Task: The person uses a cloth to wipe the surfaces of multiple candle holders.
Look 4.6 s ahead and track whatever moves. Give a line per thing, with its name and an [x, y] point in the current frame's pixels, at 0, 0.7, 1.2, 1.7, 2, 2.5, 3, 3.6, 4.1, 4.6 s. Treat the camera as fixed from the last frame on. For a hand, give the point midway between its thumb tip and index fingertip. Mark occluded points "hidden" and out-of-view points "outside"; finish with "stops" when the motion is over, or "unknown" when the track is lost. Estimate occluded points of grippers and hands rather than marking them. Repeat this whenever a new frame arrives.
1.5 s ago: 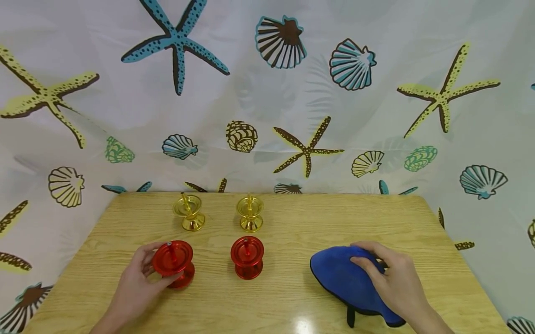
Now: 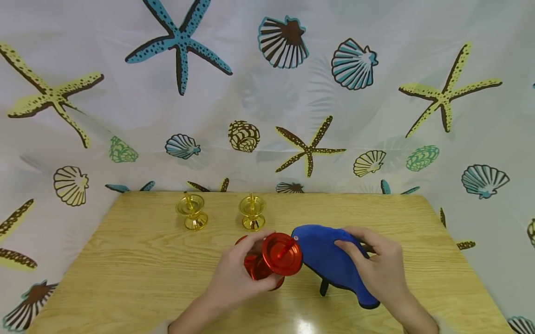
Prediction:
red metallic candle holder: [276, 260] [292, 263] [293, 263] [289, 262] [285, 265] [292, 279] [294, 271] [288, 276] [295, 281] [293, 273]
blue cloth with black trim: [334, 263] [330, 278] [327, 289] [314, 298] [315, 291] [324, 279] [327, 298] [321, 294] [329, 284] [343, 281]
left hand: [264, 245] [280, 246] [283, 248] [278, 249] [275, 251] [286, 259] [285, 254] [281, 258] [287, 261] [283, 257]
right hand: [316, 231] [297, 247] [292, 255] [284, 259] [288, 267] [304, 263] [297, 261] [296, 272] [306, 264] [320, 239]

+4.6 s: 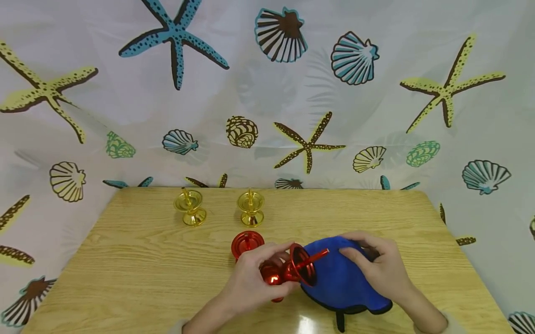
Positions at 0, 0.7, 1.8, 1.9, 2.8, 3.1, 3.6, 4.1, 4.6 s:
red metallic candle holder: [291, 271] [292, 278] [291, 279] [291, 280] [292, 280] [290, 281] [291, 284] [289, 283] [290, 288]
blue cloth with black trim: [340, 278] [334, 286] [315, 273] [318, 277] [332, 291] [326, 292] [324, 287] [334, 292] [330, 305]
left hand: [280, 254] [284, 260] [283, 262] [283, 263] [285, 262] [284, 265] [283, 268] [281, 267] [284, 272]
right hand: [318, 237] [296, 249] [297, 271] [301, 270] [294, 259] [293, 268] [305, 275] [310, 271] [291, 273]

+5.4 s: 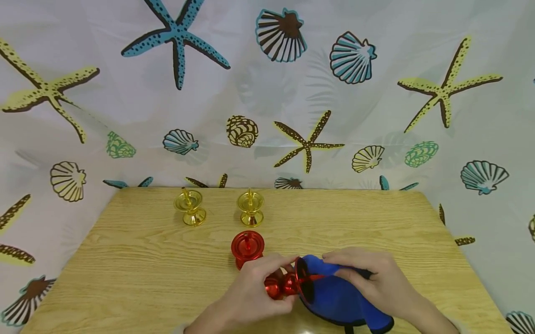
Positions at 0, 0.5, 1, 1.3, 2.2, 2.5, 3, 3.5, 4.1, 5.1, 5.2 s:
red metallic candle holder: [290, 283] [282, 260] [286, 254] [290, 257] [291, 255] [289, 260] [290, 258] [290, 254] [290, 252] [286, 259] [287, 258]
blue cloth with black trim: [343, 295] [339, 272] [326, 278] [324, 278] [324, 289] [325, 293] [323, 288] [323, 285] [322, 285] [318, 289] [318, 288]
left hand: [281, 267] [272, 245] [274, 235] [277, 237] [277, 238] [277, 242] [277, 241] [277, 238] [277, 236] [275, 242] [275, 241]
right hand: [309, 257] [322, 239] [305, 248] [301, 247] [293, 245] [289, 246] [292, 248] [298, 248] [298, 247] [286, 246] [287, 247]

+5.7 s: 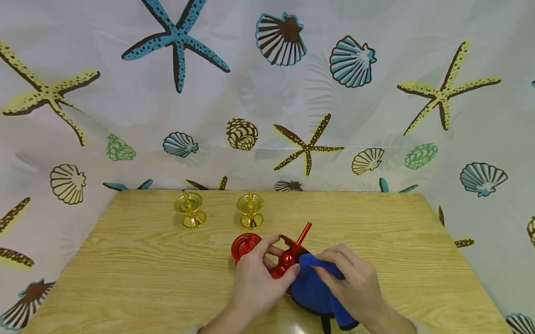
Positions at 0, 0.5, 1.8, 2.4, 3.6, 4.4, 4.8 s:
red metallic candle holder: [288, 258] [283, 251] [304, 273] [305, 278] [295, 268] [309, 286] [303, 291]
blue cloth with black trim: [319, 289] [322, 288] [334, 260] [335, 266] [323, 254] [341, 280] [333, 285]
left hand: [275, 242] [272, 235] [288, 263] [289, 266] [285, 259] [291, 272] [286, 276]
right hand: [296, 253] [301, 252] [314, 231] [299, 247] [294, 277] [296, 257] [294, 266]

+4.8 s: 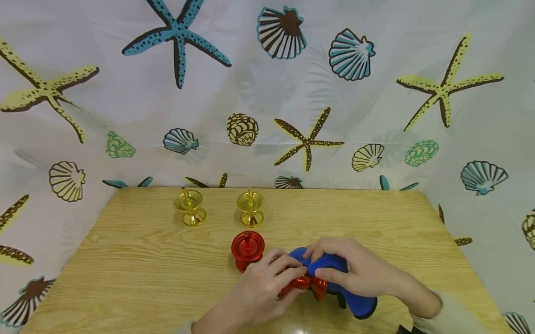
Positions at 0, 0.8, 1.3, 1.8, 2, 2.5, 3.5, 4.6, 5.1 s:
red metallic candle holder: [306, 283] [294, 263] [298, 264] [294, 256] [289, 248] [287, 232] [297, 243] stops
blue cloth with black trim: [336, 276] [322, 246] [323, 257] [337, 258] [336, 252] [317, 269] [317, 275] [324, 276] [321, 279]
left hand: [289, 269] [283, 254] [284, 255] [281, 247] [277, 241] [275, 226] [281, 226] stops
right hand: [297, 259] [294, 273] [293, 251] [310, 222] [315, 218] [306, 227] [298, 233] [305, 241] [301, 237]

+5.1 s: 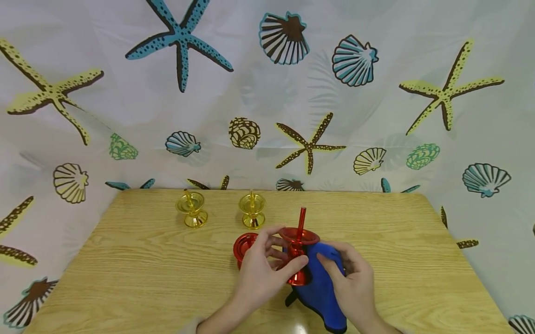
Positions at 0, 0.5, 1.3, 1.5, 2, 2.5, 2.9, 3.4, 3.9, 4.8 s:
red metallic candle holder: [297, 252] [298, 257] [292, 254] [294, 255] [301, 257] [303, 260] [297, 258] [296, 258] [298, 262] [203, 249]
blue cloth with black trim: [321, 285] [323, 282] [325, 281] [327, 282] [326, 287] [329, 286] [328, 283] [327, 281] [333, 286] [360, 276]
left hand: [280, 234] [282, 237] [278, 234] [280, 235] [284, 236] [287, 241] [283, 239] [281, 238] [280, 242] [196, 235]
right hand: [301, 242] [299, 241] [306, 254] [306, 251] [303, 243] [304, 243] [306, 250] [305, 256] [308, 249] [338, 239]

